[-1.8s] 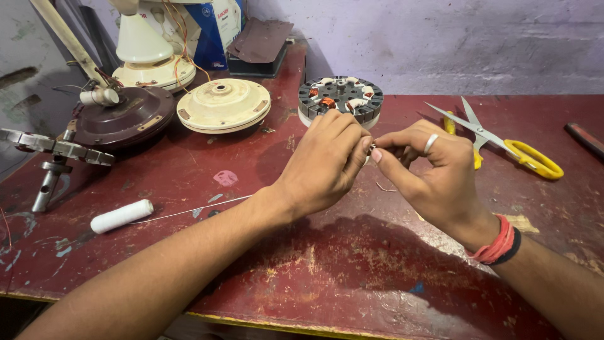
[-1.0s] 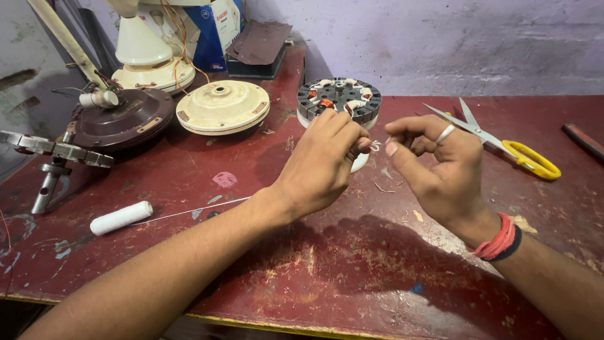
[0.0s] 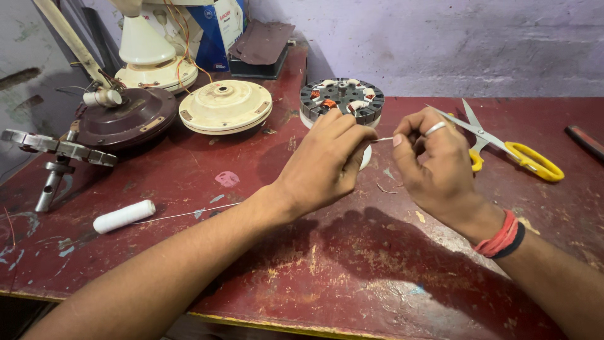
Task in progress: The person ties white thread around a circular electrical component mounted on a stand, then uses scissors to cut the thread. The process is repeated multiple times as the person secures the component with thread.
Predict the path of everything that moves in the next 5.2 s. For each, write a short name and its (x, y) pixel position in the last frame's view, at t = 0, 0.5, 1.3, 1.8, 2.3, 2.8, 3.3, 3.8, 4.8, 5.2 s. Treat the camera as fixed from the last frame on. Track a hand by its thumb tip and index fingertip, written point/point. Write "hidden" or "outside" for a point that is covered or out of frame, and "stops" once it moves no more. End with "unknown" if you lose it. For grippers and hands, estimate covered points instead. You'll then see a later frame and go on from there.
strand of white thread: (382, 140) (375, 142) (370, 149) (371, 147) (384, 153) (267, 185) (371, 144) (364, 150) (361, 124) (347, 104)
left hand: (361, 152)/(371, 138) (353, 147)/(359, 140) (364, 144)/(368, 135) (366, 145)/(369, 138) (368, 162)/(374, 151) (365, 174)/(367, 167) (350, 146)/(350, 141) (373, 156)/(378, 125) (348, 128)/(352, 121) (337, 108)/(345, 115)
right hand: (395, 136)/(399, 138) (395, 140)/(395, 124) (373, 149)/(374, 137) (378, 149)/(377, 138) (386, 155)/(390, 154) (381, 158)/(389, 159) (377, 150)/(376, 151) (381, 151)/(380, 141) (429, 116)/(430, 114) (473, 162)/(500, 148)

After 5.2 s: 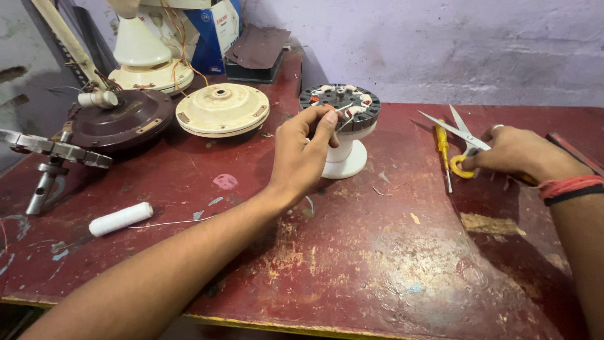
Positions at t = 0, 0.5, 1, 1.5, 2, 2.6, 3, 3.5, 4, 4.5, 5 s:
yellow-handled scissors: (478, 144) (477, 146) (422, 104) (361, 145) (360, 147) (361, 146) (360, 146) stops
strand of white thread: (343, 109) (341, 103) (326, 127) (321, 129) (322, 129) (320, 130) (307, 128) (315, 126) (314, 133) (320, 123) (323, 123)
left hand: (334, 113)/(341, 120) (334, 109)/(342, 116) (313, 95)/(323, 101) (308, 95)/(314, 105) (313, 97)/(314, 109) (306, 101)/(311, 103) (301, 85)/(303, 65) (312, 91)/(311, 72) (321, 98)/(320, 79) (318, 101)/(320, 86) (317, 102)/(322, 109)
right hand: (461, 167)/(486, 153) (481, 154)/(492, 135) (456, 123)/(422, 117) (387, 171)/(367, 158) (375, 186)/(363, 157) (377, 185)/(366, 158) (378, 185)/(366, 160) (400, 180)/(363, 158) (397, 180)/(362, 156) (401, 184)/(359, 158) (410, 184)/(355, 163)

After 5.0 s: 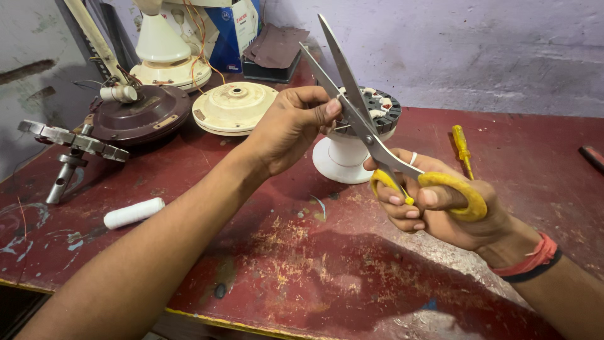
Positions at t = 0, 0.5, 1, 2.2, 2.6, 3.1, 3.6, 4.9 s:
yellow-handled scissors: (376, 148) (368, 153) (368, 155) (368, 157) (366, 161) (368, 159) (367, 157) (366, 164)
strand of white thread: (339, 126) (332, 130) (335, 131) (284, 174) (302, 163) (298, 161) (322, 139) (307, 160)
left hand: (334, 104)/(338, 111) (330, 111)/(328, 117) (333, 114)/(329, 120) (334, 112)/(342, 89) (332, 113)/(337, 107) (332, 117)/(340, 108) (326, 110)/(340, 110) (331, 127)/(344, 116)
right hand: (429, 193)/(371, 168) (401, 203)/(366, 173) (394, 205)/(367, 174) (407, 197)/(362, 178) (407, 199)/(360, 181) (411, 198)/(362, 179) (397, 203)/(362, 174) (395, 212)/(360, 177)

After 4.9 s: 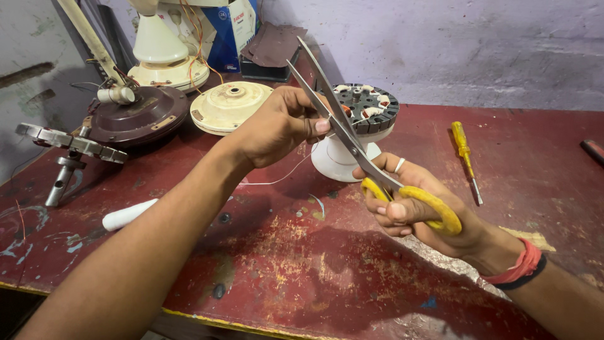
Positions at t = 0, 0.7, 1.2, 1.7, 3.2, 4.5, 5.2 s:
strand of white thread: (306, 159) (310, 159) (309, 154) (311, 156) (300, 157) (302, 160) (332, 118)
left hand: (330, 125)/(342, 114) (334, 118)/(337, 118) (340, 123)/(340, 119) (340, 125)/(341, 117) (340, 130)/(348, 127) (339, 132)/(347, 109) (350, 129)/(351, 121)
right hand: (394, 210)/(359, 175) (398, 205)/(358, 176) (398, 209)/(362, 177) (380, 216)/(365, 179) (371, 237)/(385, 176) (429, 220)/(367, 180) (443, 210)/(367, 180)

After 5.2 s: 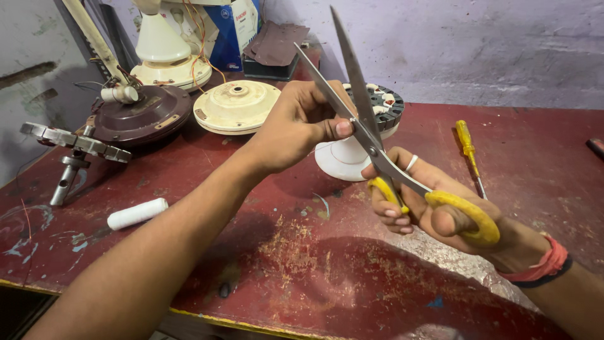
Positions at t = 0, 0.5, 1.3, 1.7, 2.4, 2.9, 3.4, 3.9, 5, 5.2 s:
yellow-handled scissors: (378, 159) (374, 157) (510, 112) (502, 140) (528, 152) stops
spool of white thread: (138, 213) (138, 213) (138, 213) (138, 213) (138, 213) (138, 213) (138, 213) hidden (385, 15) (399, 87)
strand of white thread: (336, 117) (313, 157) (238, 170) (293, 155) (344, 223) (366, 207) (383, 190) (370, 177) (399, 161) (400, 142)
left hand: (354, 128)/(355, 120) (350, 122)/(355, 109) (323, 127)/(326, 128) (307, 139)/(302, 144) (326, 250)/(327, 266) (360, 166)/(370, 144) (336, 117)/(349, 100) (194, 209)/(180, 189) (404, 48)/(417, 26) (424, 103)/(426, 104)
right hand: (449, 209)/(371, 179) (413, 214)/(374, 179) (480, 139)/(529, 116) (479, 158)/(500, 152) (365, 203)/(343, 173) (381, 195)/(382, 194) (404, 186)/(411, 185) (420, 160)/(424, 165) (431, 143)/(450, 105) (416, 149)/(393, 141)

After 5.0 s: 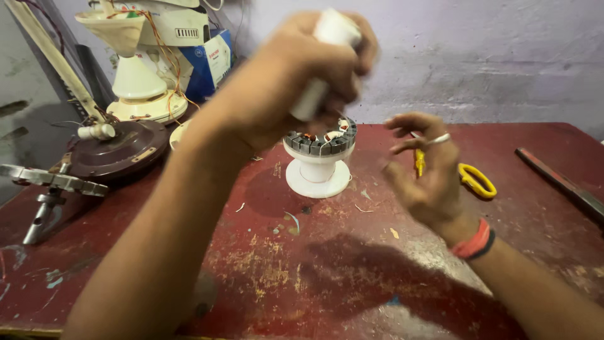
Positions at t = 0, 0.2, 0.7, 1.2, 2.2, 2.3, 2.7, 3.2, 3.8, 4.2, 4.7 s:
yellow-handled scissors: (462, 169) (462, 169) (462, 169) (462, 169) (462, 169) (462, 169) (439, 161) (462, 162) (357, 142) (334, 153) (344, 138)
spool of white thread: (324, 62) (350, 115) (281, 70) (264, 58) (239, 47) (239, 52) (279, 43) (276, 42) (271, 76) (271, 73) (307, 82)
strand of white thread: (351, 178) (357, 161) (386, 114) (388, 106) (318, 135) (317, 133) (297, 129) (306, 127) (310, 121) (312, 125) (330, 133)
yellow screwdriver: (419, 164) (419, 164) (419, 164) (419, 164) (419, 164) (419, 164) (419, 164) (422, 170) (415, 161) (409, 153) (409, 153)
left hand: (344, 86)/(352, 69) (371, 127)/(374, 127) (314, 71)/(307, 73) (293, 51)/(287, 56) (272, 6)/(263, 37) (279, 9)/(264, 41) (313, 57)/(302, 65) (309, 48)/(301, 54) (286, 48)/(294, 58) (277, 44)/(301, 37) (330, 53)/(338, 62)
right hand: (385, 159)/(397, 126) (372, 166)/(353, 160) (423, 120)/(410, 135) (436, 117)/(426, 129) (455, 185)/(462, 177) (451, 193)/(460, 179) (452, 186)/(469, 157) (477, 170)/(509, 156) (430, 148)/(357, 161) (397, 166)/(334, 176) (395, 170)/(341, 156)

